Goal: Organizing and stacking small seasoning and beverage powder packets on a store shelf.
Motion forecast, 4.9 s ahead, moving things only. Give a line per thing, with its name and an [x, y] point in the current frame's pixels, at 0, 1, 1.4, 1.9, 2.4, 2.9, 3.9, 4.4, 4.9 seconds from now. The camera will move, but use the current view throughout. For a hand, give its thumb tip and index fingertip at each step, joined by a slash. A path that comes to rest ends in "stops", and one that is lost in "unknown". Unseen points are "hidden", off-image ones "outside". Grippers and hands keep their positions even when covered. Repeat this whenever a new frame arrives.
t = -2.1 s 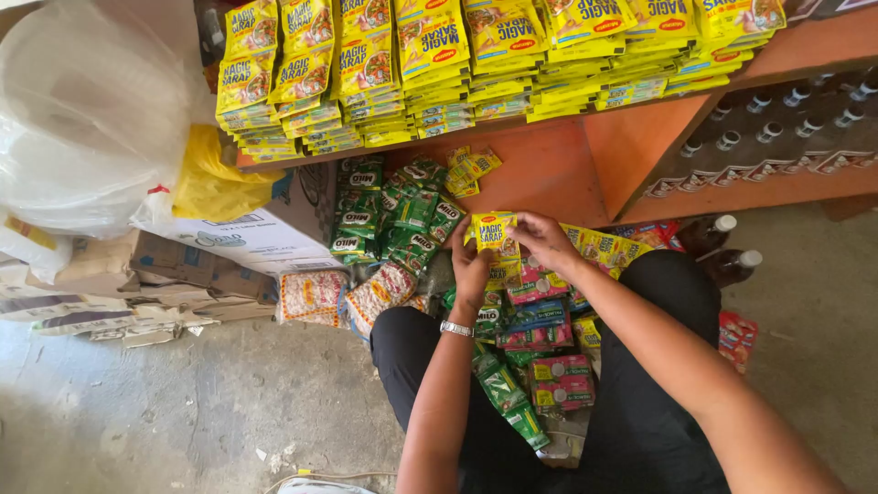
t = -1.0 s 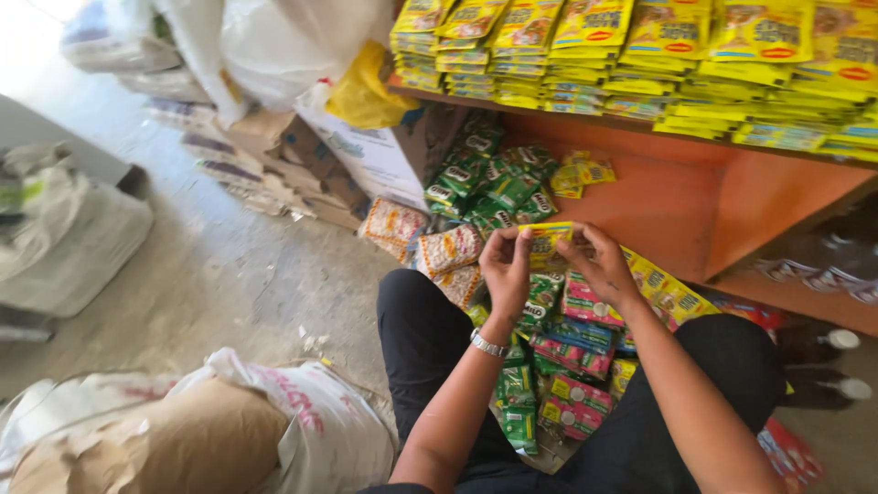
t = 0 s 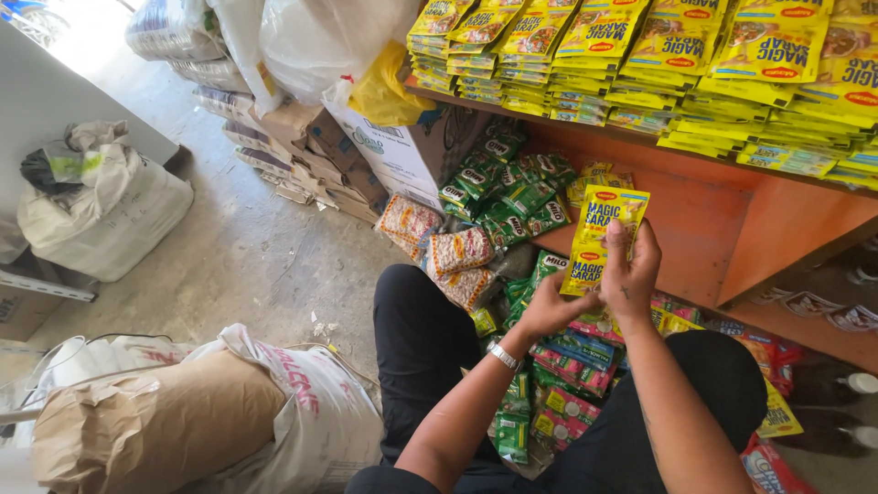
bundle of yellow Magic Sarap sachets: [604, 239] [592, 232] [554, 251] [563, 252] [568, 225] [545, 226] [549, 226] [594, 230] [600, 206]
left hand: [596, 293]/[595, 275] [480, 251]/[490, 250] [506, 225]/[514, 214] [523, 230]/[536, 213] [577, 241]/[550, 197] [536, 221]/[526, 203] [537, 219]/[527, 195] [583, 326]/[589, 313] [505, 270]/[510, 272]
right hand: [616, 223]/[609, 222] [601, 225]/[584, 224] [569, 238]/[558, 235] [576, 234]/[565, 222] [586, 230]/[570, 217] [553, 236]/[565, 213] [549, 231]/[559, 215] [595, 218]/[599, 211] [606, 213]/[600, 201]

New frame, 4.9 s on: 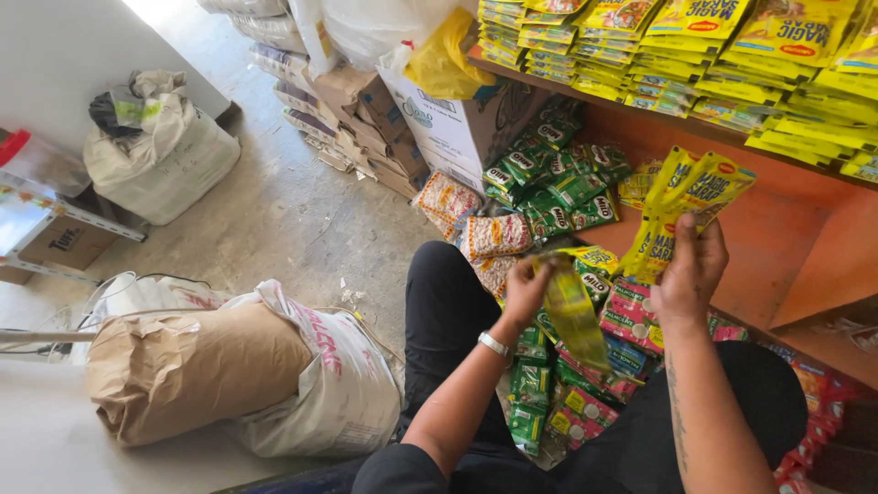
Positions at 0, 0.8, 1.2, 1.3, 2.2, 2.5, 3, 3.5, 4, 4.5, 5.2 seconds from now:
bundle of yellow Magic Sarap sachets: [682, 209] [577, 252] [592, 236] [593, 238] [585, 229] [596, 239] [663, 231] [635, 237] [594, 251] [604, 248] [573, 271]
left hand: [554, 263]/[558, 266] [535, 214]/[565, 206] [535, 212]/[574, 199] [571, 209]/[581, 197] [598, 215]/[579, 199] [606, 222]/[592, 205] [609, 308]/[613, 290] [561, 281]/[573, 288] [545, 251]/[569, 254] [556, 257]/[570, 247] [538, 257]/[533, 243]
right hand: [688, 217]/[682, 203] [581, 248]/[585, 230] [599, 237]/[610, 212] [596, 238]/[607, 215] [595, 243]/[610, 212] [609, 239]/[610, 228] [699, 230]/[676, 223] [662, 233]/[638, 221] [617, 233]/[602, 240] [634, 224]/[608, 227] [587, 242]/[565, 252]

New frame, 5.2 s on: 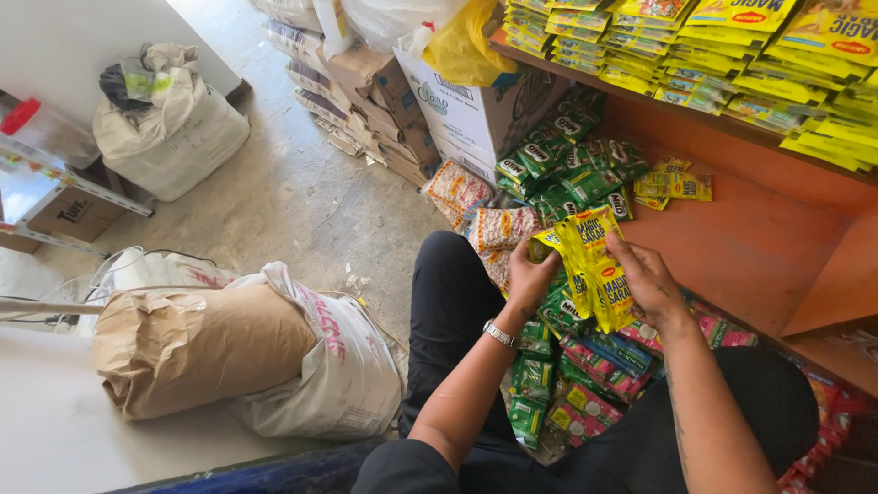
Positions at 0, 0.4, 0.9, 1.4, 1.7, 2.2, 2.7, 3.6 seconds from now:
bundle of yellow Magic Sarap sachets: [595, 266] [590, 262] [587, 251] [556, 246] [536, 245] [531, 249] [528, 243] [648, 211]
left hand: [559, 250]/[555, 236] [564, 253]/[577, 233] [565, 226]/[569, 211] [558, 221]/[547, 209] [509, 211]/[509, 208] [487, 227]/[506, 220] [507, 221]/[505, 215] [646, 239]/[671, 206]
right hand: [614, 237]/[590, 246] [613, 236]/[593, 242] [606, 235]/[600, 232] [570, 253]/[589, 222] [556, 261]/[580, 213] [551, 259]/[561, 226] [539, 266]/[562, 217] [666, 248]/[684, 227]

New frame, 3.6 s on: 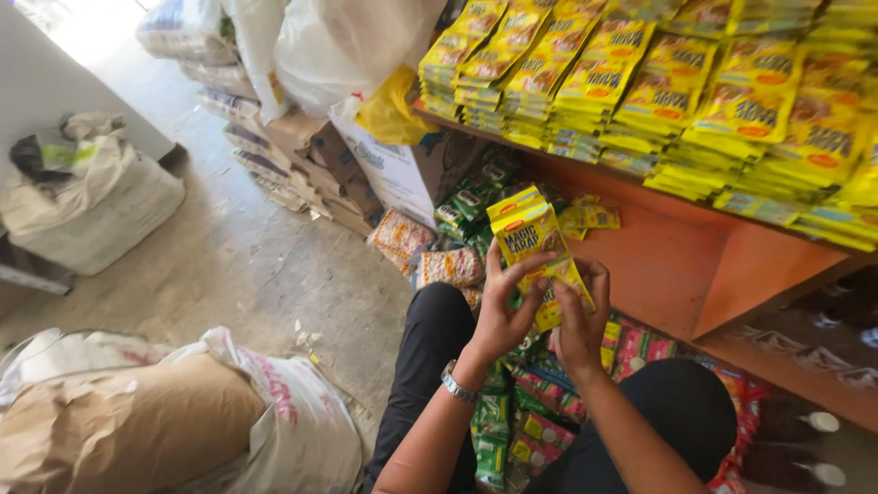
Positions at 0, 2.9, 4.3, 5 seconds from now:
short yellow Magic Sarap sachet strip: hidden [533, 354] hidden [523, 319]
left hand: [542, 282]/[552, 253] [494, 232]/[493, 231] [514, 324]/[515, 322] [520, 319]/[522, 314]
right hand: [562, 285]/[574, 262] [566, 216]/[575, 202] [583, 376]/[585, 370] [539, 335]/[552, 315]

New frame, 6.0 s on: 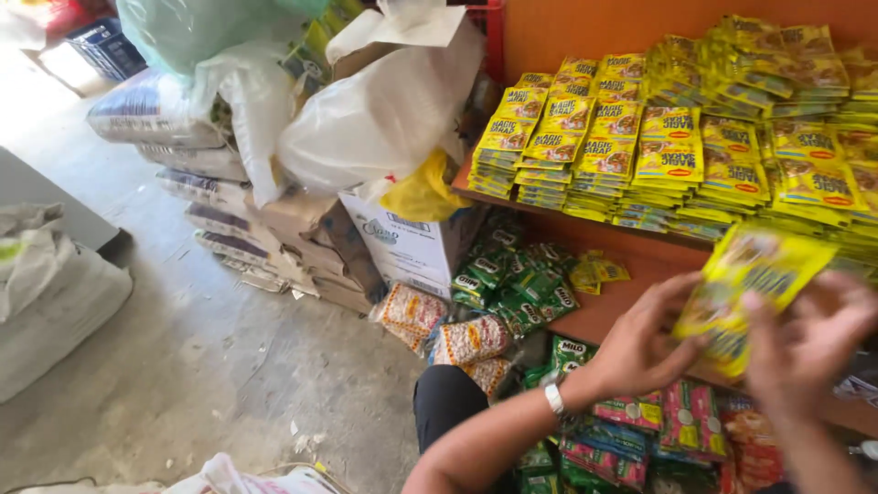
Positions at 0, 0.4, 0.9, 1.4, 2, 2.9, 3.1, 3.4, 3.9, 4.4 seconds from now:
short yellow Magic Sarap sachet strip: [748, 295] [810, 58] [751, 84] hidden hidden hidden hidden hidden hidden hidden
long yellow Magic Sarap sachet strip: [489, 431] [489, 431] [489, 431] [489, 431] [493, 422] [502, 407] [525, 352] [571, 332] [582, 321] [581, 323]
left hand: [697, 341]/[689, 281] [673, 159]/[681, 108] [665, 139]/[677, 90] [589, 261]/[587, 232] [488, 364]/[481, 346] [493, 362]/[486, 342] [506, 368]/[504, 334] [558, 349]/[555, 341] [564, 328]/[573, 320] [552, 324]/[557, 317]
right hand: [750, 297]/[807, 274] [819, 46]/[841, 12] [743, 99]/[737, 76] [585, 236]/[583, 239] [517, 459]/[511, 448] [525, 422]/[525, 411] [554, 373]/[548, 356] [603, 334]/[591, 323] [622, 338]/[626, 316] [636, 320]/[613, 302]

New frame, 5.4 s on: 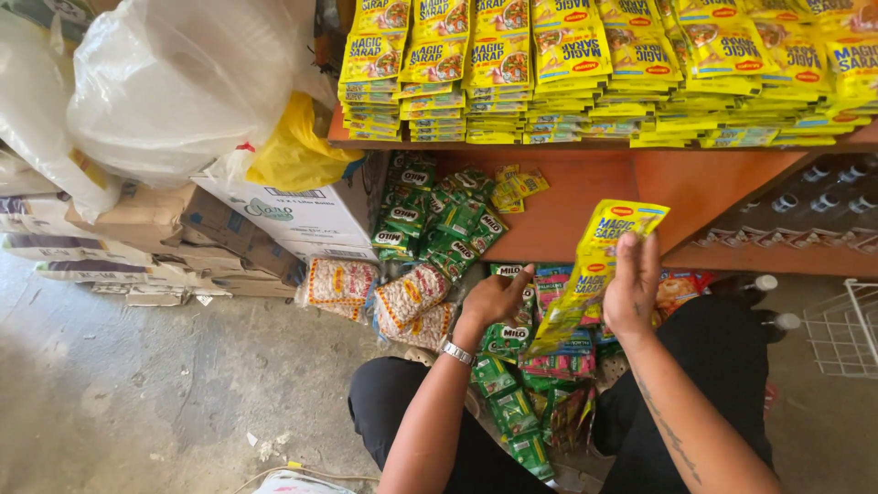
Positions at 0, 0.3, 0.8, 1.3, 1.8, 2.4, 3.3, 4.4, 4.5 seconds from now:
long yellow Magic Sarap sachet strip: [595, 268] [616, 249] [565, 265] [568, 263] [694, 178] [783, 10] hidden hidden hidden
left hand: [531, 265]/[520, 309] [540, 264]/[553, 306] [534, 249]/[566, 261] [547, 241]/[562, 241] [634, 239]/[644, 171] [764, 129]/[766, 50] [516, 296]/[498, 256] [511, 289]/[500, 285] [519, 294]/[506, 284]
right hand: [628, 238]/[621, 222] [645, 238]/[638, 227] [584, 246]/[584, 247] [577, 256]/[592, 211] [658, 188]/[676, 131] [736, 32]/outside [506, 249]/[500, 248] [513, 187]/[510, 186] [502, 180]/[498, 180]

